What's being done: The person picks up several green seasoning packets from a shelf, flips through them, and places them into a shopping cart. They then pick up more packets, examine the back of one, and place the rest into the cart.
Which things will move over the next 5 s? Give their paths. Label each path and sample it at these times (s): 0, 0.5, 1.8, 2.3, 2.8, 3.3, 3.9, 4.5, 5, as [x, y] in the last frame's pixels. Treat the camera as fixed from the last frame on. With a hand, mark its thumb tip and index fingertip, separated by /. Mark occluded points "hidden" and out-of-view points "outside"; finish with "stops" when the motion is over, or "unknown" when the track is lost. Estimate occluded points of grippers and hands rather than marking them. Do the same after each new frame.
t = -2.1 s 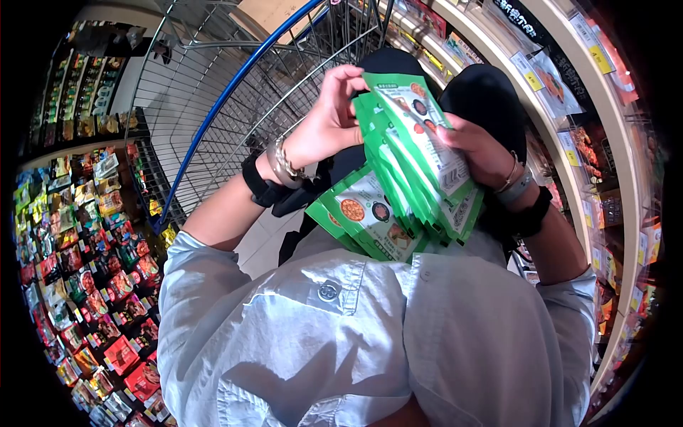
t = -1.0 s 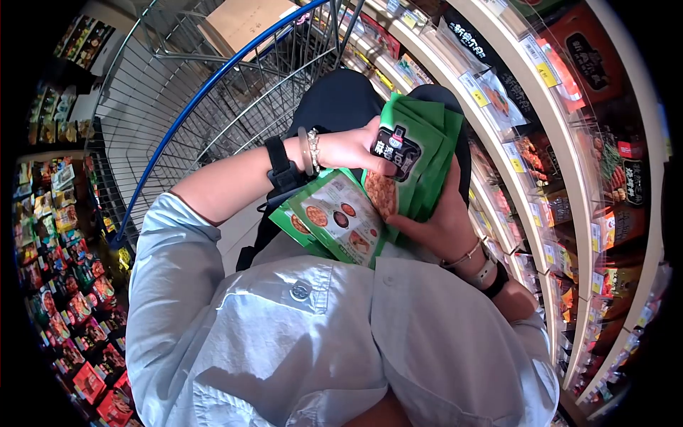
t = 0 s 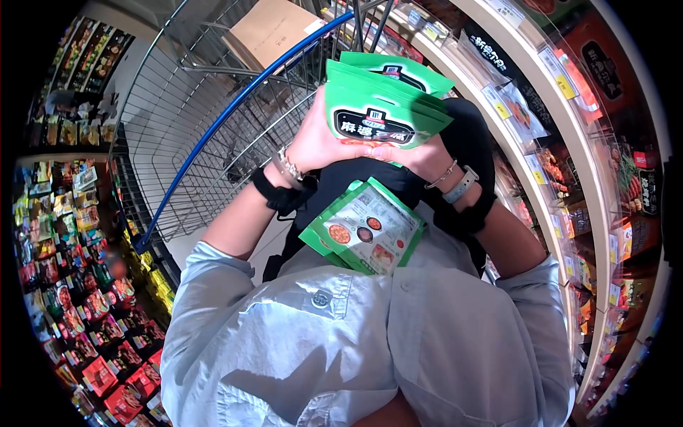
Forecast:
thick stack of green seasoning packets: [382, 109] [356, 119] [481, 73] outside outside outside outside outside outside
thin stack of green seasoning packets: [365, 228] [365, 228] [365, 228] [365, 228] [360, 230] [357, 224] [353, 222] [352, 216] [350, 214]
left hand: [369, 154]/[346, 84] [358, 160]/[356, 120] [442, 108]/[427, 8] [396, 197]/[417, 175] [385, 211]/[398, 198] [382, 207]/[398, 195] [379, 204]/[396, 190] [379, 199]/[394, 187] [376, 199]/[392, 186]
right hand: [377, 155]/[376, 115] [373, 172]/[377, 106] [505, 70]/[473, 56] outside outside outside outside/[569, 10] outside outside

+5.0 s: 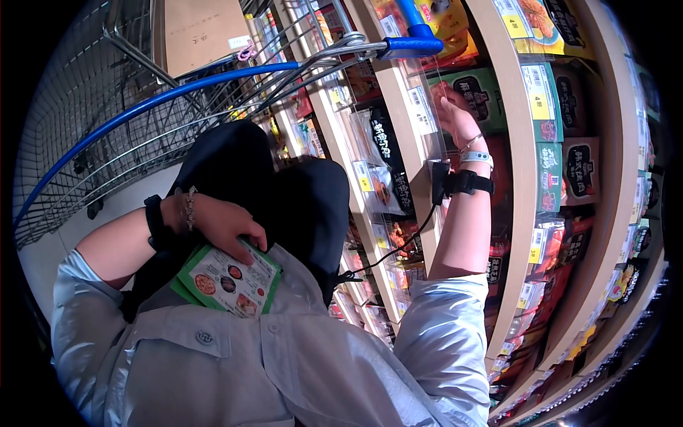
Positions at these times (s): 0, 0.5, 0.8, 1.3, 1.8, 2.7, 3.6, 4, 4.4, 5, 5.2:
thick stack of green seasoning packets: [464, 101] [456, 101] [460, 100] hidden hidden [492, 138] [492, 138] [492, 138] [492, 138] hidden hidden
thin stack of green seasoning packets: [229, 280] [232, 284] [233, 287] [234, 291] [289, 235] [406, 250] [425, 256] [371, 214] [454, 147] [464, 101] [461, 102]
left hand: [249, 261]/[260, 246] [251, 264]/[261, 249] [250, 253]/[267, 244] [214, 281]/[233, 249] [261, 234]/[264, 205] [336, 310]/[365, 246] [348, 293]/[368, 288] [346, 258]/[360, 217] [328, 199]/[341, 160] [282, 210]/[293, 196] [265, 202]/[276, 186]
right hand: [441, 95]/[440, 87] [468, 98]/[480, 86] [467, 115]/[473, 101] [304, 299]/[292, 282] [300, 264]/[295, 242] [378, 206]/[359, 190] [406, 221]/[364, 241] [345, 195]/[346, 176] [423, 175]/[430, 153] [471, 116]/[482, 103] [467, 122]/[477, 117]

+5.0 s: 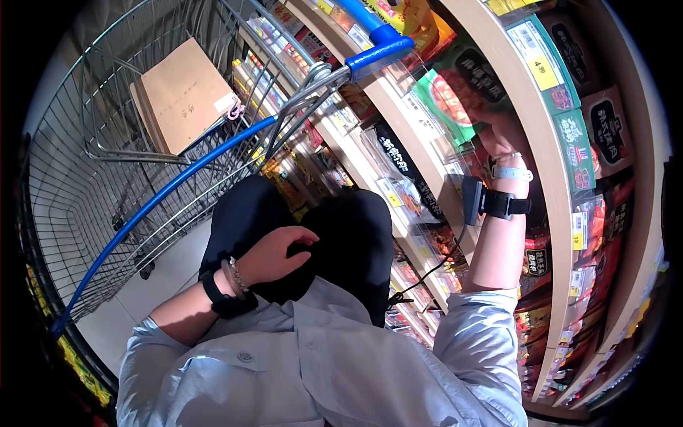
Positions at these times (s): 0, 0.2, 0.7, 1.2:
left hand: [307, 254]/[315, 238] [288, 251]/[296, 234] [147, 245]/[150, 234] [92, 256]/[100, 264]
right hand: [477, 102]/[485, 82] [474, 110]/[484, 100] [451, 69]/[435, 91] [420, 55]/[422, 53]

